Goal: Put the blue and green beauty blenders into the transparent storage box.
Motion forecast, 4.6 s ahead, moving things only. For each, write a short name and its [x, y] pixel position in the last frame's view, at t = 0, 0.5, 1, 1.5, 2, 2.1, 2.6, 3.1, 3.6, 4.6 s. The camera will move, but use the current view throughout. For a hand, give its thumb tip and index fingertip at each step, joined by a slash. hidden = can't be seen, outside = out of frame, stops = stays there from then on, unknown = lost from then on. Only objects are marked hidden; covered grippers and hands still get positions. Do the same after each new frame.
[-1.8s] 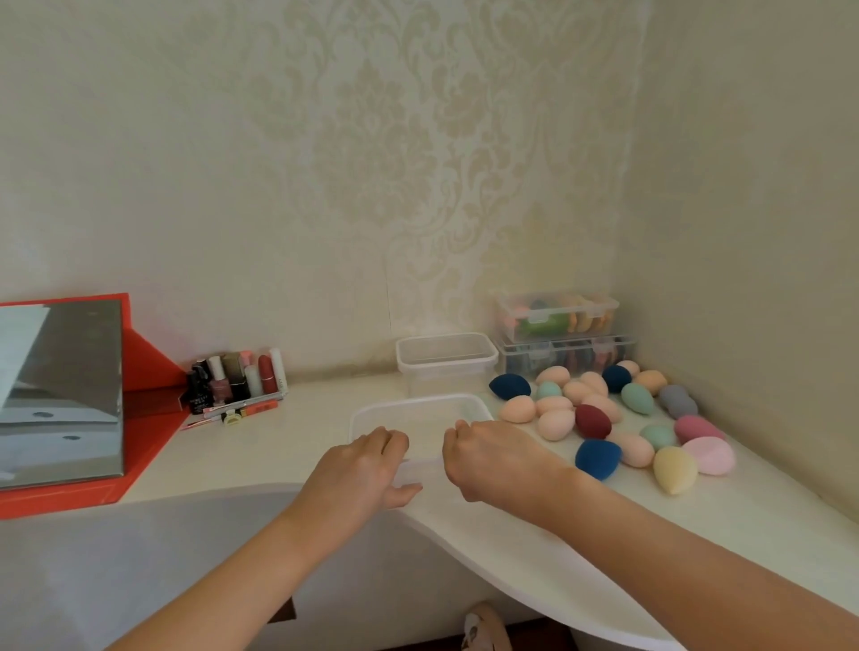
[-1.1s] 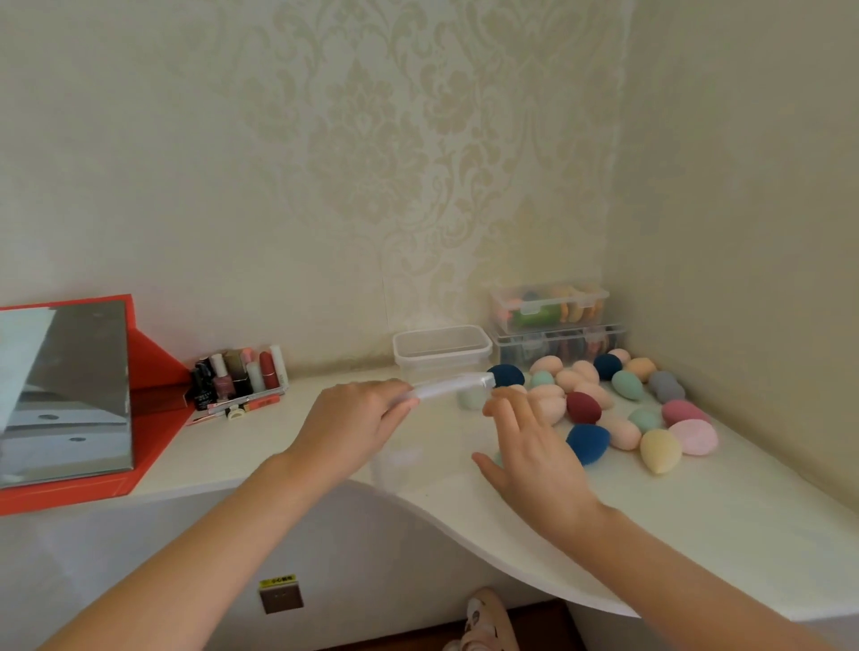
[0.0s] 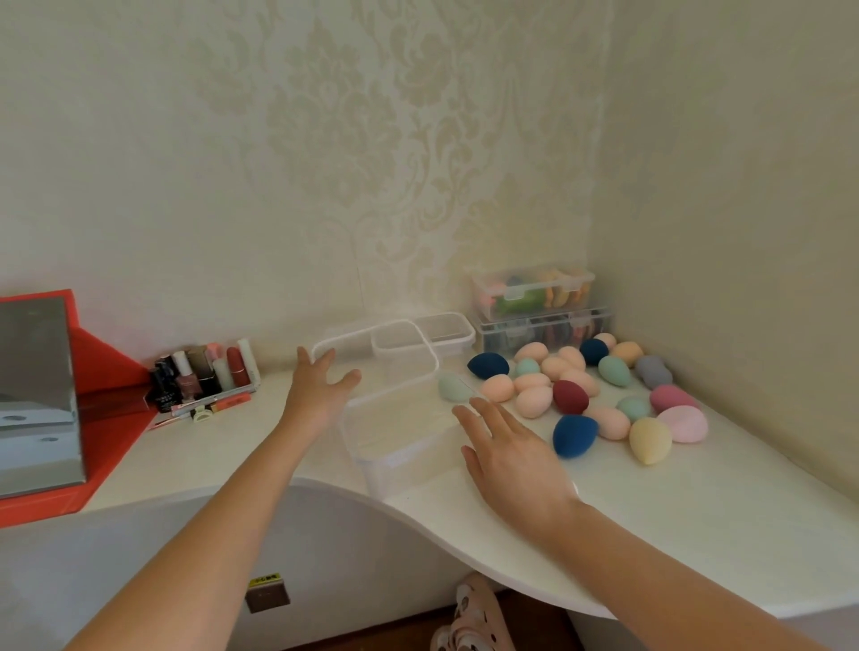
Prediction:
transparent storage box with hinged lid: [400, 419] [408, 423] [425, 404] stops
bright blue beauty blender: [574, 435] [574, 435] [579, 436] [452, 378] [414, 446] [409, 450] [418, 459] stops
dark blue beauty blender: [489, 365] [489, 365] [489, 365] [489, 365] [489, 365] [489, 365] [489, 365] [483, 363] [453, 325] hidden
left hand: [356, 369]/[332, 345] [437, 467]/[412, 477] [475, 512]/[442, 451] [419, 437]/[411, 421] [403, 430]/[382, 394] [405, 432]/[388, 401] [399, 427]/[411, 447] [391, 426]/[405, 441] [392, 422]/[406, 440] [402, 422]/[415, 434]
right hand: [467, 459]/[456, 415] [553, 355]/[557, 365] [584, 437]/[558, 412] [445, 391]/[437, 349] [427, 430]/[396, 424] [420, 434]/[400, 420] [470, 336]/[463, 335] [486, 369]/[488, 344] [437, 350]/[437, 317] [410, 426]/[402, 434]

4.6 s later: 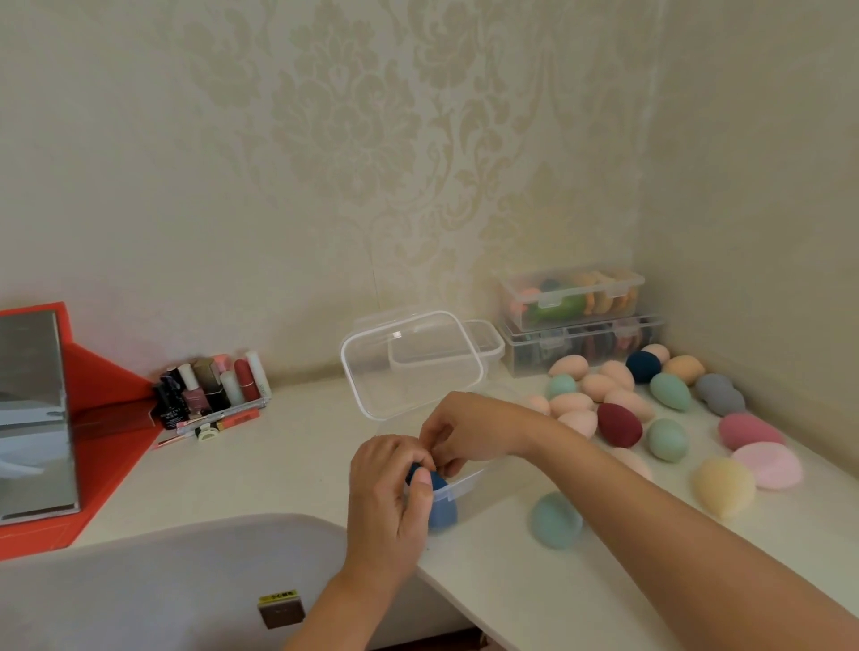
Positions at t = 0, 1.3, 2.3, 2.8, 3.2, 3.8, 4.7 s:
dark blue beauty blender: [643, 365] [639, 335] [444, 430] [450, 456] [446, 460] hidden hidden
left hand: [420, 461]/[435, 474] [423, 443]/[416, 473] [422, 454]/[424, 475] [415, 465]/[428, 481] [417, 463]/[430, 480] [417, 463]/[430, 482] [423, 457]/[420, 474]
right hand: [430, 459]/[421, 468] [634, 345]/[629, 324] [459, 426]/[436, 431] [450, 424]/[452, 424] [437, 460]/[452, 449] [436, 462]/[425, 470] [552, 508]/[554, 477]

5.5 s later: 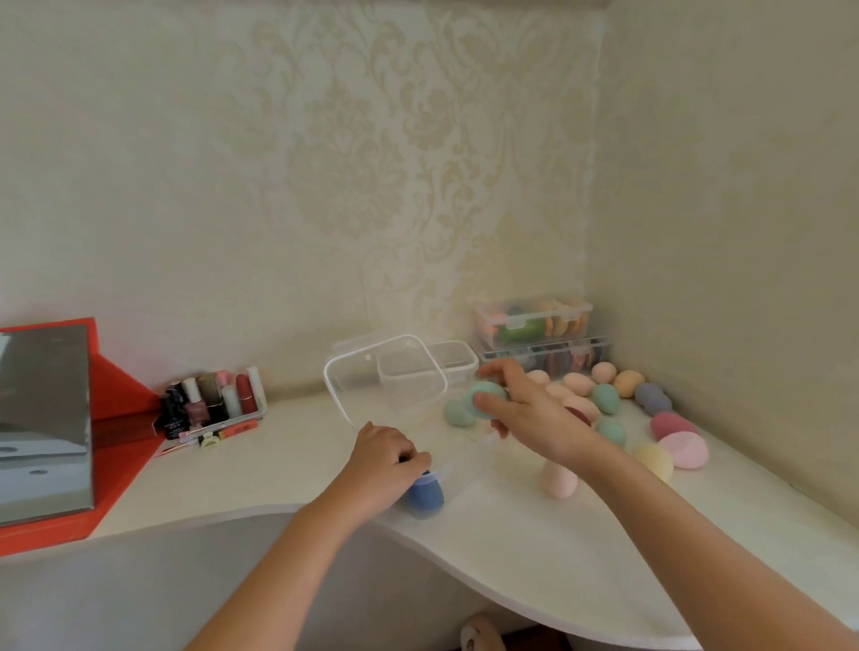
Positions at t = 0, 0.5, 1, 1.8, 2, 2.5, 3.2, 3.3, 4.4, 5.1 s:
light blue beauty blender: [486, 399] [438, 448] [430, 466] [450, 477] stops
mint green beauty blender: [459, 412] [459, 412] [459, 412] [459, 412] [457, 409] [459, 380] [427, 435] [428, 436] [450, 435] [450, 435]
mint green beauty blender: [526, 392] [526, 392] [526, 392] [526, 392] [526, 392] [526, 392] [526, 392] [526, 392] [525, 388] [483, 356]
left hand: [428, 450]/[400, 476] [416, 453]/[428, 456] [405, 458]/[428, 443] [402, 459]/[418, 469] [406, 457]/[421, 466] [402, 453]/[415, 462] [421, 459]/[425, 474] [426, 457]/[429, 472] [442, 455]/[442, 446] [445, 456]/[445, 445]
right hand: [470, 397]/[472, 378] [445, 462]/[437, 448] [431, 460]/[425, 451] [468, 409]/[462, 393] [465, 419]/[451, 403] [470, 374]/[458, 366] [423, 446]/[415, 443] [424, 447]/[421, 445] [522, 393]/[520, 377] [465, 374]/[477, 349]

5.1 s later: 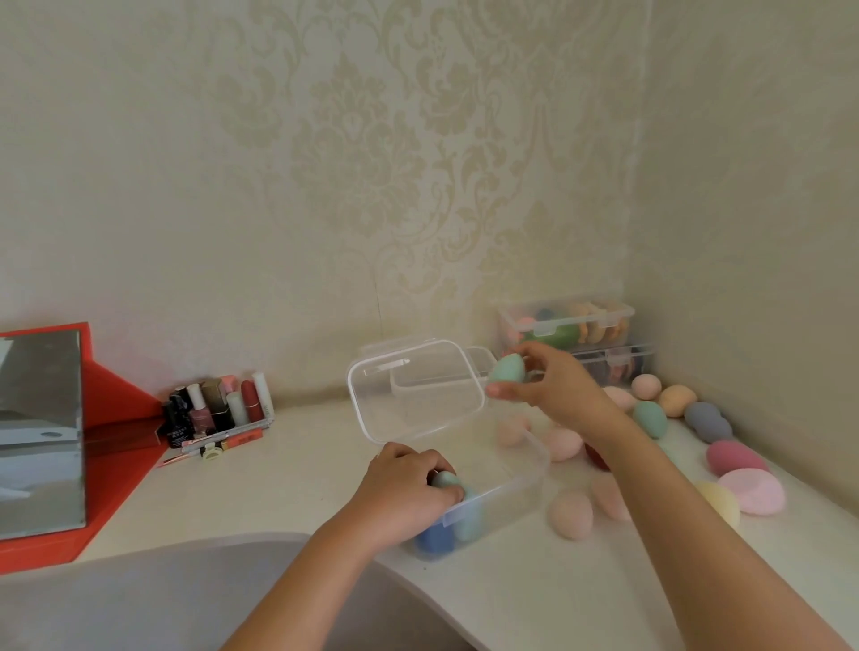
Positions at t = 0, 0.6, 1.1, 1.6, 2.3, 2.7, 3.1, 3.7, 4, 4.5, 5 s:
mint green beauty blender: [506, 370] [450, 454] [443, 464] hidden hidden hidden hidden hidden hidden hidden hidden
mint green beauty blender: [658, 464] [658, 464] [658, 464] [658, 464] [500, 445] [509, 506] [502, 503] [520, 494] [512, 499] [519, 507] [519, 507]
mint green beauty blender: [650, 419] [650, 419] [650, 419] [650, 419] [650, 419] [650, 419] [650, 419] [650, 419] [650, 419] [622, 397] [591, 372]
left hand: [460, 487]/[461, 472] [462, 483]/[464, 466] [462, 480]/[458, 434] [468, 478]/[469, 465] [465, 484]/[475, 472] [481, 485]/[488, 476] [467, 479]/[498, 479] [518, 526]/[527, 443] [519, 530]/[514, 457] [514, 527]/[512, 512] [513, 526]/[514, 504]
right hand: [485, 392]/[499, 362] [452, 465]/[446, 446] [457, 463]/[447, 453] [623, 423]/[647, 415] [505, 462]/[483, 431] [480, 494]/[492, 493] [507, 522]/[493, 478] [533, 502]/[519, 489] [515, 510]/[507, 504] [649, 403]/[645, 393] [584, 369]/[585, 357]

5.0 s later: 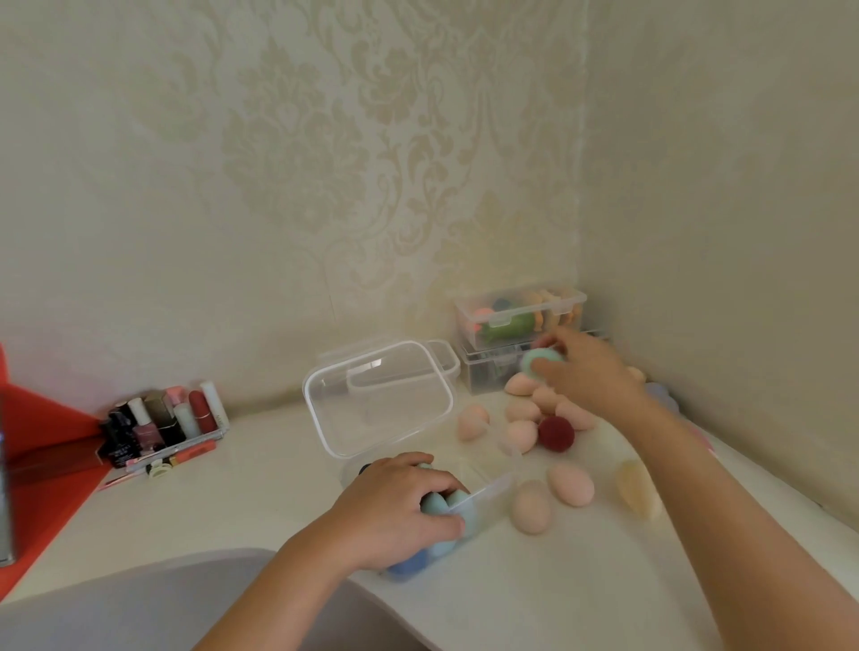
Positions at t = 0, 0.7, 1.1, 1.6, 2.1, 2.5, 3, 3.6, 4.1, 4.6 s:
mint green beauty blender: [541, 362] [449, 474] stops
pair of grey beauty blenders: [662, 397] [662, 397] [662, 397] [601, 383] [526, 365] [451, 435] [439, 440] [430, 451] hidden hidden
left hand: [466, 523]/[469, 500] [470, 523]/[483, 490] [469, 518]/[474, 485] [468, 511]/[476, 481] [470, 511]/[472, 471] [468, 509]/[475, 474] [469, 514]/[484, 481] [466, 516]/[476, 486] [474, 458]/[457, 486] [466, 470]/[480, 469]
right hand: [534, 360]/[535, 347] [452, 484]/[449, 472] [490, 418]/[474, 420] [635, 406]/[642, 392] [514, 369]/[520, 340] [468, 443]/[450, 443] [445, 451]/[437, 427] [449, 439]/[436, 432] [588, 392]/[580, 398] [616, 506]/[605, 450]

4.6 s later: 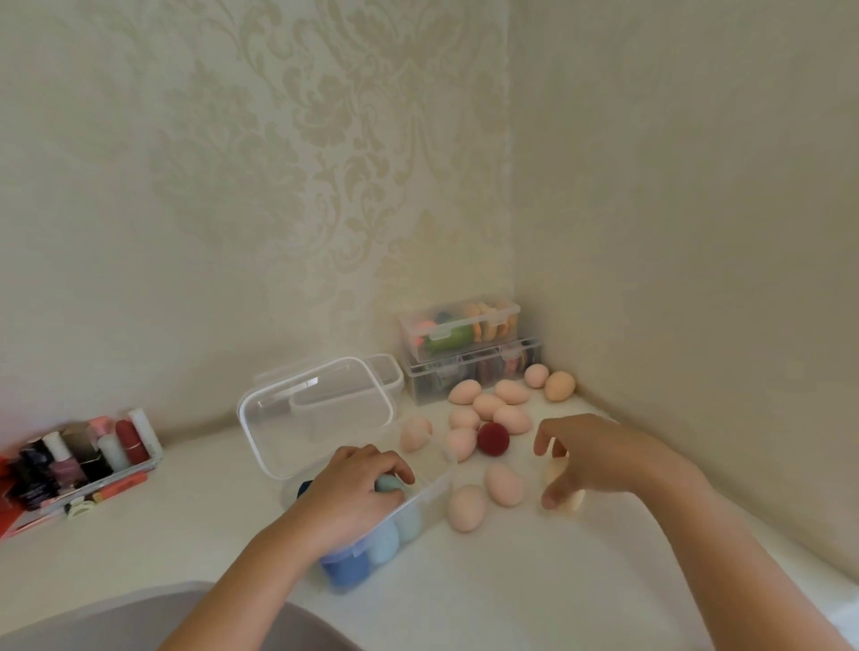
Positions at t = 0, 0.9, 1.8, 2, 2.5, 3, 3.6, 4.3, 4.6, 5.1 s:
yellow beauty blender: [564, 486] [419, 483] [427, 496] stops
light pink beauty blender: [593, 461] [593, 461] [593, 461] [593, 461] [589, 469] [390, 436] [410, 465] stops
hot pink beauty blender: [598, 434] [598, 434] [598, 434] [598, 434] [598, 434] [598, 434] [598, 434] [588, 435] [584, 436] [536, 432]
left hand: [404, 481]/[418, 478] [410, 491]/[408, 499] [407, 494]/[417, 490] [408, 491]/[417, 489] [405, 492]/[418, 486] [407, 493]/[417, 490] [406, 491]/[419, 489] [404, 497]/[416, 474] [407, 500]/[416, 472] [403, 491]/[417, 463]
right hand: [542, 502]/[534, 451] [405, 485]/[415, 474] [530, 436]/[525, 430] [586, 442]/[568, 422] [598, 479]/[588, 461] [396, 442]/[385, 416] [412, 475]/[414, 458] [526, 387]/[519, 380] [590, 418]/[598, 405] [515, 462]/[531, 415]

